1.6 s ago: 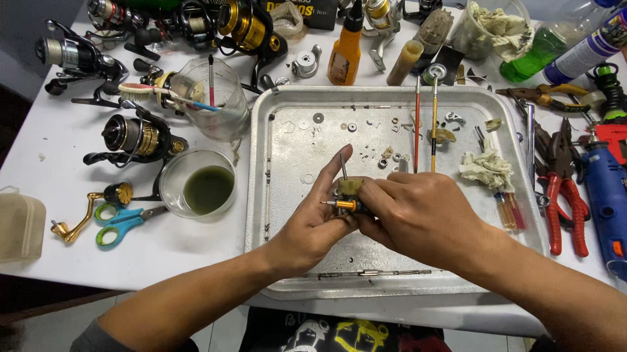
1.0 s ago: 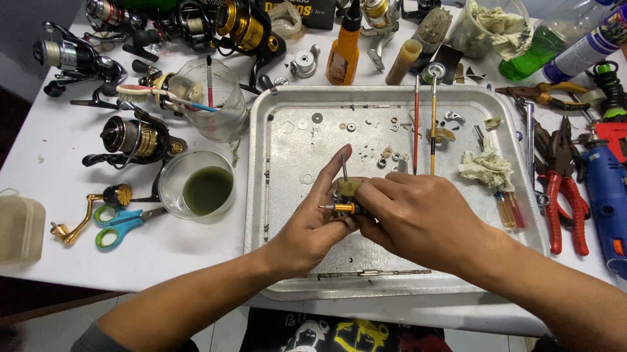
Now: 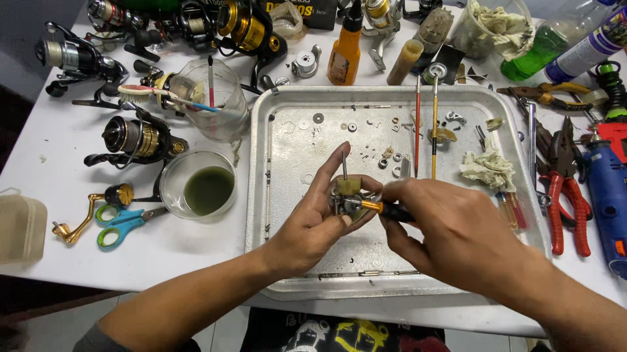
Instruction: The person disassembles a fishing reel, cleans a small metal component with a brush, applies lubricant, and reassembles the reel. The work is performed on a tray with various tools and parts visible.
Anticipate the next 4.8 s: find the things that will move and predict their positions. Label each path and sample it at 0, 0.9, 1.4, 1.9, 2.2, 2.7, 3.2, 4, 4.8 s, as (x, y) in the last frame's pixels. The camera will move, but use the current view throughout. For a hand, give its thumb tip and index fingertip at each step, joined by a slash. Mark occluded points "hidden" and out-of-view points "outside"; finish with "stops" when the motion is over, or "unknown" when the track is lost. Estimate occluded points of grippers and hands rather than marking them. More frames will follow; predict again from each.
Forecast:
silver fishing reel body: (348, 198) (347, 196) (346, 196) (346, 195) (346, 196) (344, 195) (343, 194) (337, 191) (336, 187)
black and orange screwdriver: (391, 210) (382, 232) (380, 232) (379, 231) (377, 231) (371, 225) (372, 223) (369, 221) (365, 214)
left hand: (356, 217)/(346, 146) (354, 212)/(345, 145) (355, 212)/(351, 149) (358, 210)/(351, 148) (356, 211)/(349, 149) (350, 209)/(348, 149) (347, 208)/(343, 149) (339, 208)/(334, 149) (343, 200)/(334, 143)
right hand: (388, 220)/(385, 195) (379, 237)/(382, 222) (377, 233)/(382, 220) (378, 238)/(380, 218) (376, 241)/(380, 216) (371, 240)/(381, 236) (368, 236)/(386, 239) (387, 228)/(380, 234) (378, 220)/(378, 225)

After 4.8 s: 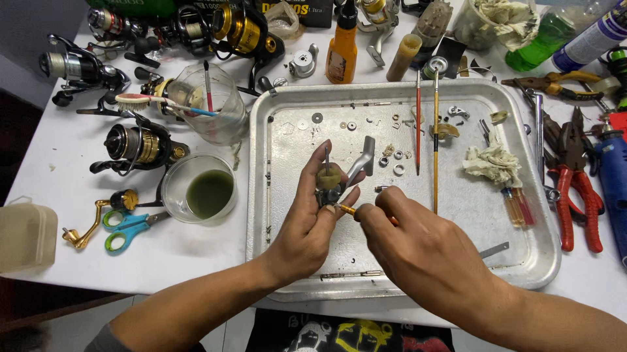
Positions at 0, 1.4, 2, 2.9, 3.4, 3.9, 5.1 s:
black and orange screwdriver: (361, 215) (381, 210) (380, 222) (372, 219) (373, 222) (372, 227) (362, 217)
left hand: (339, 202)/(329, 145) (326, 182)/(346, 170) (320, 180)/(344, 169) (316, 179)/(344, 167) (314, 176)/(343, 170) (313, 174)/(344, 167) (309, 172)/(338, 164)
right hand: (374, 221)/(374, 227) (376, 215)/(381, 190) (355, 227)/(407, 217) (379, 224)/(377, 197) (356, 222)/(406, 221) (356, 237)/(389, 212) (369, 208)/(391, 211)

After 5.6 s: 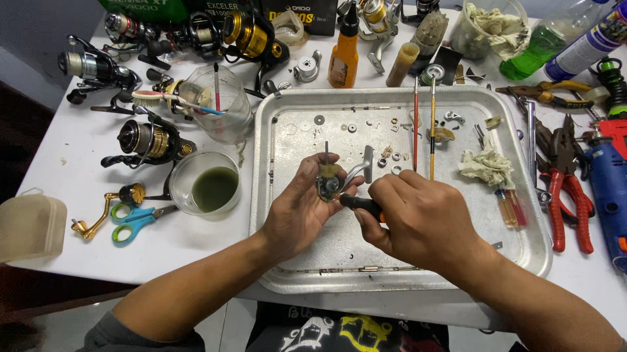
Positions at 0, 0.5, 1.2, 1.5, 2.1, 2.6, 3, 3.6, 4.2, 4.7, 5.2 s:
silver fishing reel body: (330, 184) (328, 181) (320, 168) (326, 171) (335, 181) (365, 193) (351, 207) (324, 178) (340, 185) (342, 188) (342, 193)
black and orange screwdriver: (360, 203) (360, 203) (380, 194) (377, 213) (396, 190) (396, 190) (396, 190) (388, 189) (398, 189) (395, 190) (376, 205)
left hand: (309, 165)/(336, 160) (308, 169)/(330, 159) (301, 156)/(323, 137) (308, 169)/(334, 142) (317, 202)/(349, 158) (339, 181)/(376, 168) (350, 182)/(378, 180) (306, 147)/(344, 146) (340, 173)/(355, 156) (342, 178)/(357, 156) (331, 164)/(363, 161)
right hand: (360, 207)/(389, 209) (359, 207)/(387, 211) (395, 186)/(404, 189) (393, 220)/(397, 203) (407, 140)/(392, 161) (405, 135)/(385, 154) (396, 143)/(365, 155) (385, 197)/(387, 180) (386, 200)/(383, 182) (384, 203)/(383, 184) (376, 211)/(371, 200)

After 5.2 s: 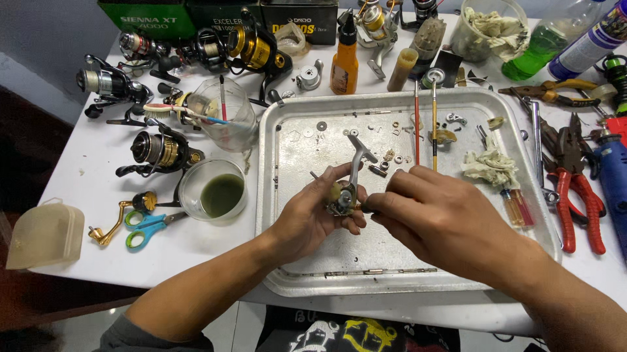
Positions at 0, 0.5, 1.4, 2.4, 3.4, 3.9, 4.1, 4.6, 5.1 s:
black and orange screwdriver: (370, 207) (361, 210) (367, 210) (370, 179) stops
left hand: (330, 170)/(363, 166) (330, 175)/(354, 168) (336, 177)/(357, 169) (317, 156)/(344, 177) (341, 185)/(354, 182) (356, 214)/(353, 185) (357, 218)/(363, 190) (351, 204)/(352, 175) (351, 198)/(351, 175)
right hand: (373, 214)/(369, 204) (369, 216)/(368, 208) (365, 219)/(375, 208) (394, 153)/(386, 179) (401, 164)/(406, 164) (395, 193)/(397, 189) (392, 199)/(385, 189) (389, 196)/(391, 191) (388, 195)/(391, 194)

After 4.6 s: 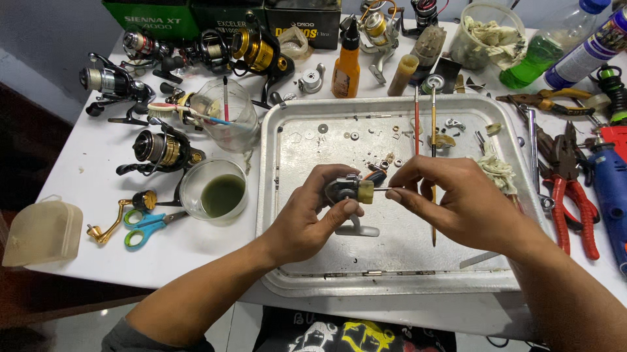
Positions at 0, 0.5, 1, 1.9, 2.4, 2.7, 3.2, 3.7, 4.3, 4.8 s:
silver fishing reel body: (348, 191) (346, 188) (317, 161) (340, 191) (347, 213) (353, 223) stops
small metal pinion gear: hidden hidden hidden (373, 166) (373, 163) (373, 161) (372, 176) (364, 187) (335, 159) (347, 168)
left hand: (352, 205)/(354, 176) (353, 199)/(353, 177) (308, 152)/(317, 148) (347, 195)/(348, 183) (353, 217)/(351, 198) (357, 227)/(358, 207) (363, 205)/(360, 186) (357, 194)/(358, 189) (326, 168)/(328, 163) (339, 175)/(340, 173)
right hand: (390, 198)/(392, 193) (389, 197)/(391, 196) (432, 128)/(435, 125) (389, 170)/(386, 165) (378, 174)/(378, 166) (377, 169)/(382, 162) (380, 179)/(373, 166) (366, 194)/(361, 182) (414, 137)/(412, 122) (433, 134)/(429, 122)

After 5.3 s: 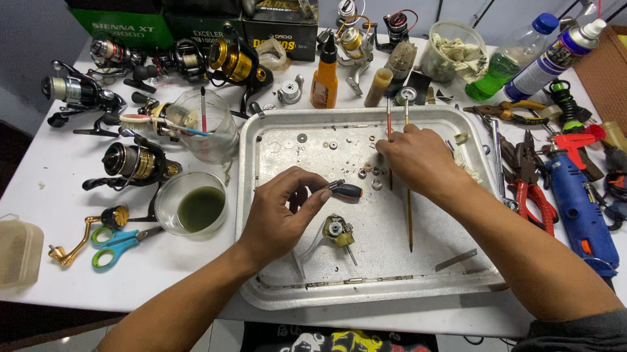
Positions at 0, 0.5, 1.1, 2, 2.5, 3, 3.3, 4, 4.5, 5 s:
red-handled paintbrush: (389, 132) (418, 99) (416, 41) (375, 227) (387, 231) (397, 229) (409, 232) (423, 236) (422, 239) (418, 241)
right hand: (397, 155)/(391, 154) (412, 119)/(415, 108) (415, 47)/(409, 46) (412, 228)/(400, 215) (405, 234)/(395, 220) (398, 234)/(387, 221) (400, 233)/(391, 224) (407, 237)/(395, 225) (403, 238)/(393, 228) (399, 237)/(390, 229)

